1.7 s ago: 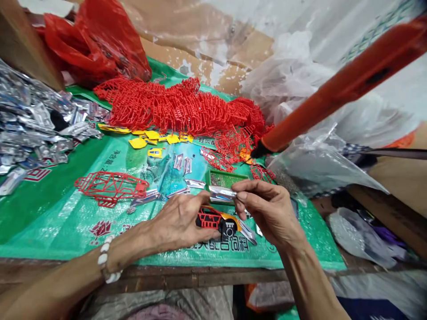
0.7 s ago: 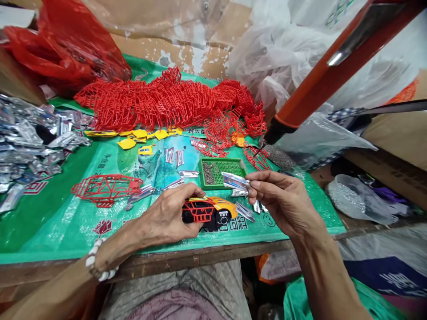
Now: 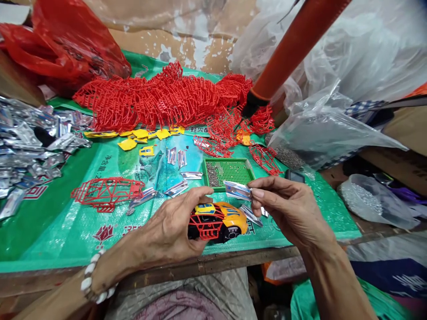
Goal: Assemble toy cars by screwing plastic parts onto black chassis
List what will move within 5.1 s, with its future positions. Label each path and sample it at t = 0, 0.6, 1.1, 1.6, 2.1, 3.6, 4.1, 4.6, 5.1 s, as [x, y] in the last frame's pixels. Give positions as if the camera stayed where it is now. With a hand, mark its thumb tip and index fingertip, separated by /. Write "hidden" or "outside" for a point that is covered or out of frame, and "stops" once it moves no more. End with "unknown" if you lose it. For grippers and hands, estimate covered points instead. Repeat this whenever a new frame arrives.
yellow and black toy car: [215, 222] [214, 217] [209, 217] [214, 219] [211, 217] [222, 215] [210, 216] [218, 218] [228, 213]
silver plastic side panel: [238, 191] [212, 220] [203, 220] [205, 220] [206, 215] [214, 217] [207, 216] [209, 214] [220, 213]
left hand: [202, 232]/[214, 192] [204, 227]/[215, 189] [206, 226]/[218, 200] [208, 228]/[214, 213] [207, 226]/[215, 204] [214, 221]/[221, 213] [214, 227]/[217, 205] [218, 227]/[220, 205] [214, 211]/[222, 208]
right hand: [252, 194]/[251, 189] [227, 215]/[230, 220] [216, 214]/[213, 219] [218, 219]/[212, 219] [222, 216]/[213, 218] [226, 217]/[220, 202] [221, 223]/[219, 224] [223, 219]/[216, 213] [225, 217]/[224, 193]

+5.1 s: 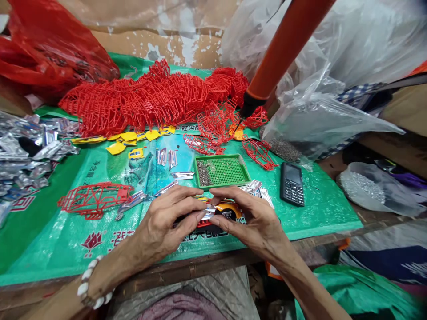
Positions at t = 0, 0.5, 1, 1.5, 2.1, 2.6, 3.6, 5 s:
yellow and black toy car: [215, 213] [217, 215] [217, 216] [219, 219] [221, 219] [209, 215] [206, 211] [212, 212]
silver plastic side panel: [207, 213] [207, 213] [211, 211] [213, 211] [216, 212] [204, 212] [201, 210] [204, 209]
orange electric screwdriver: [284, 49] [284, 49] [284, 49] [284, 49] [284, 49] [284, 49] [284, 49] [348, 48]
left hand: [201, 211]/[209, 208] [206, 216]/[215, 213] [209, 210]/[214, 213] [213, 208]/[214, 212] [216, 210]/[222, 213] [197, 225]/[212, 211] [201, 207]/[208, 192] [201, 204]/[210, 191]
right hand: [212, 218]/[210, 192] [222, 213]/[217, 203] [222, 212]/[217, 208] [222, 213]/[217, 208] [223, 214]/[217, 209] [222, 212]/[217, 209] [215, 213]/[212, 203] [254, 103]/[276, 78]

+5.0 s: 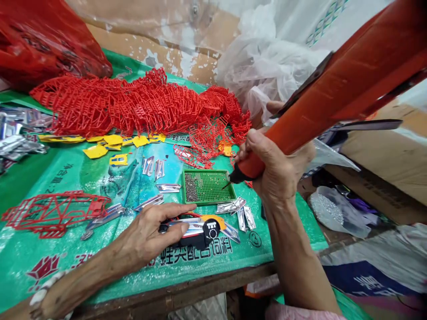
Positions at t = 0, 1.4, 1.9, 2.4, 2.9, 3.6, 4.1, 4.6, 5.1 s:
orange electric screwdriver: [327, 102] [281, 105] [301, 156] [308, 171] [298, 179] [300, 172] [283, 130] [280, 129] [286, 128]
left hand: [186, 223]/[196, 208] [187, 229]/[201, 217] [190, 224]/[199, 213] stops
right hand: [248, 132]/[267, 112] [217, 133]/[231, 120] [295, 110]/[292, 137] [261, 164]/[265, 138] unknown

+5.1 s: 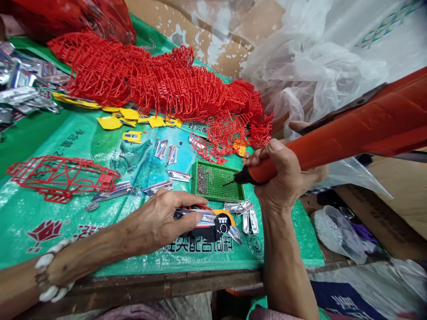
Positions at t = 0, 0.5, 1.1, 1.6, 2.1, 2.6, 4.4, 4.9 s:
orange electric screwdriver: [337, 135] [335, 135] [340, 131] [338, 132] [334, 133] [332, 132] [360, 152] hidden
right hand: [273, 139]/[293, 131] [268, 139]/[289, 123] [270, 136]/[289, 125] [270, 137]/[290, 128] [266, 136]/[283, 135] [264, 138]/[285, 134] [301, 140]/[323, 129] unknown

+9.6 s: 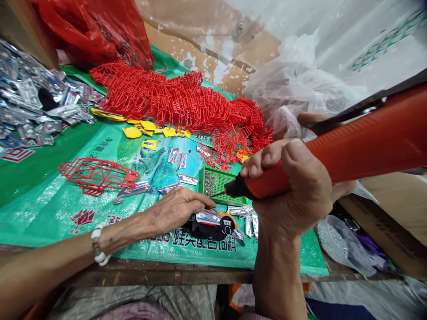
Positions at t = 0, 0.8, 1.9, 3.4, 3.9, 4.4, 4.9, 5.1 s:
yellow and black toy car: [211, 225] [211, 224] [211, 222] [206, 226] [204, 216] [206, 234] [206, 239] [204, 239]
orange electric screwdriver: hidden hidden [299, 192] [280, 196] [332, 129] [303, 125] [284, 133] [284, 133]
left hand: [202, 205]/[215, 208] [201, 204]/[214, 211] [201, 205]/[214, 211] [205, 206]/[206, 223] [207, 228]/[218, 219] [199, 254]/[215, 243] [194, 251]/[208, 226] [186, 251]/[206, 227]

